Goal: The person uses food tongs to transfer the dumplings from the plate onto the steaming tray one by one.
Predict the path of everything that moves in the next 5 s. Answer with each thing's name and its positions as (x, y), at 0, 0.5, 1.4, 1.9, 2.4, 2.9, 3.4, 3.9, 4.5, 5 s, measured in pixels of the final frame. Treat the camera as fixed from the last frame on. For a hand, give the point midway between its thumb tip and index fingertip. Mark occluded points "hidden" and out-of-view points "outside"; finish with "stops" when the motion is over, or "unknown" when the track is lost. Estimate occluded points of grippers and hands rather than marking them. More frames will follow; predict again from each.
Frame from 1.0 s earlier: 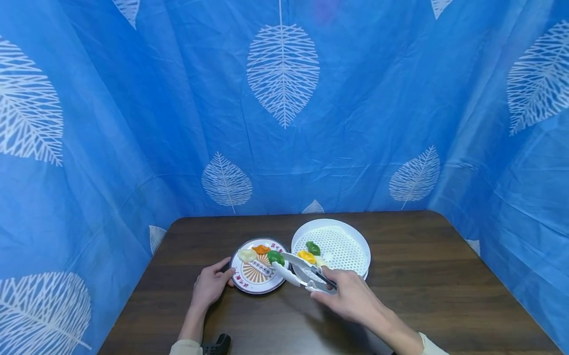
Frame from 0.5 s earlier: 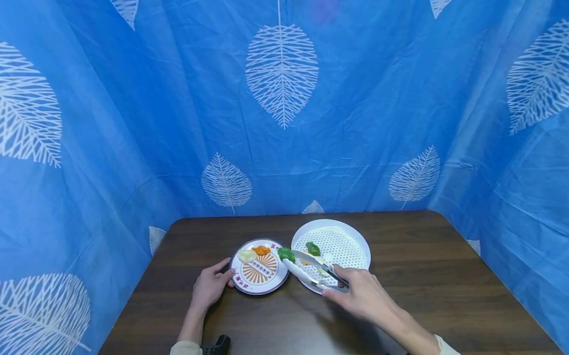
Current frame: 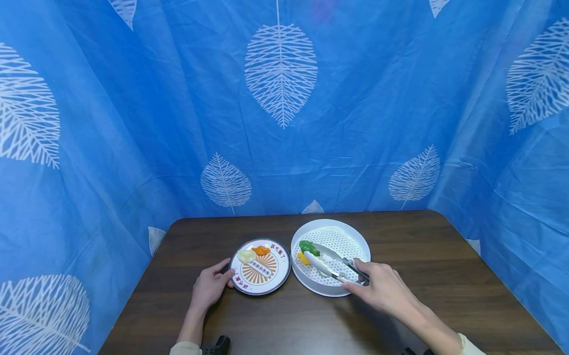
metal food tongs with white tips: (336, 267) (353, 264) (352, 267) (348, 262) (326, 263) (304, 264) (291, 263) (285, 261) stops
green dumpling: (308, 247) (325, 245) (327, 249) stops
right hand: (350, 274) (365, 270) (364, 271) (360, 268) (339, 268) (316, 269) (302, 269) (294, 267) (289, 262) (292, 262)

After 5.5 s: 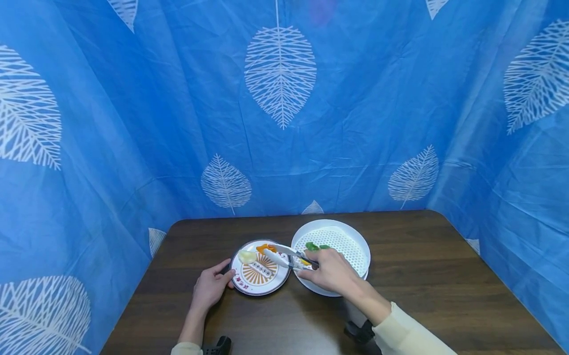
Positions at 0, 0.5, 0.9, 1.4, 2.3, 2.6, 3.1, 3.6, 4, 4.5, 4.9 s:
metal food tongs with white tips: (292, 259) (308, 261) (323, 262) (338, 265) (361, 271) (361, 271) (361, 271) (347, 268) (330, 265) (311, 267) (295, 269)
orange dumpling: (266, 248) (279, 247) (290, 249) (305, 251) (330, 257) (330, 260) (333, 263) stops
right hand: (301, 265) (320, 267) (334, 268) (351, 272) (376, 278) (376, 279) (376, 277) (361, 274) (343, 272) (323, 272) (306, 276)

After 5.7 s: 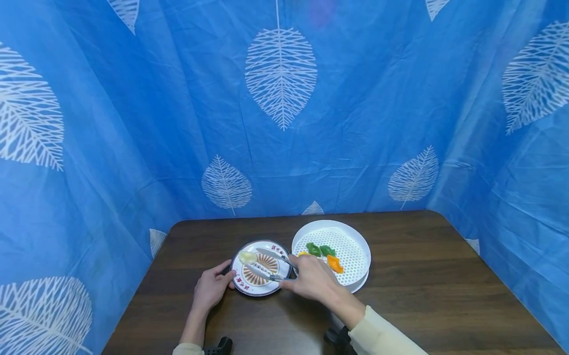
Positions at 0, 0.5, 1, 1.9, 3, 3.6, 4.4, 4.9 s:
metal food tongs with white tips: (276, 267) (271, 267) (268, 266) (274, 270) (301, 270) (326, 266) (358, 261) (361, 260)
white dumpling: (248, 256) (248, 256) (249, 257) (254, 259) (279, 254) (302, 249) (336, 243) (341, 245)
right hand: (284, 273) (279, 270) (277, 270) (284, 275) (315, 276) (340, 272) (372, 266) (375, 266)

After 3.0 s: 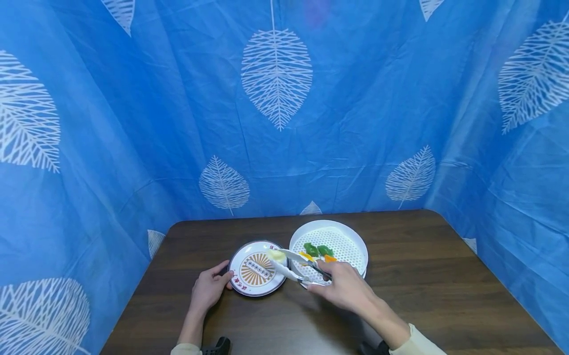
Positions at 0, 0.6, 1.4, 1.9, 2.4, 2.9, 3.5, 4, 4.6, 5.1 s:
metal food tongs with white tips: (298, 270) (323, 266) (355, 260) (358, 260) (358, 259) (358, 259) (333, 263) (302, 276) (281, 286) (280, 287)
white dumpling: (276, 254) (299, 249) (333, 244) (338, 245) stops
right hand: (312, 277) (336, 272) (369, 266) (372, 266) (372, 265) (372, 265) (348, 271) (317, 284) (293, 295) (287, 298)

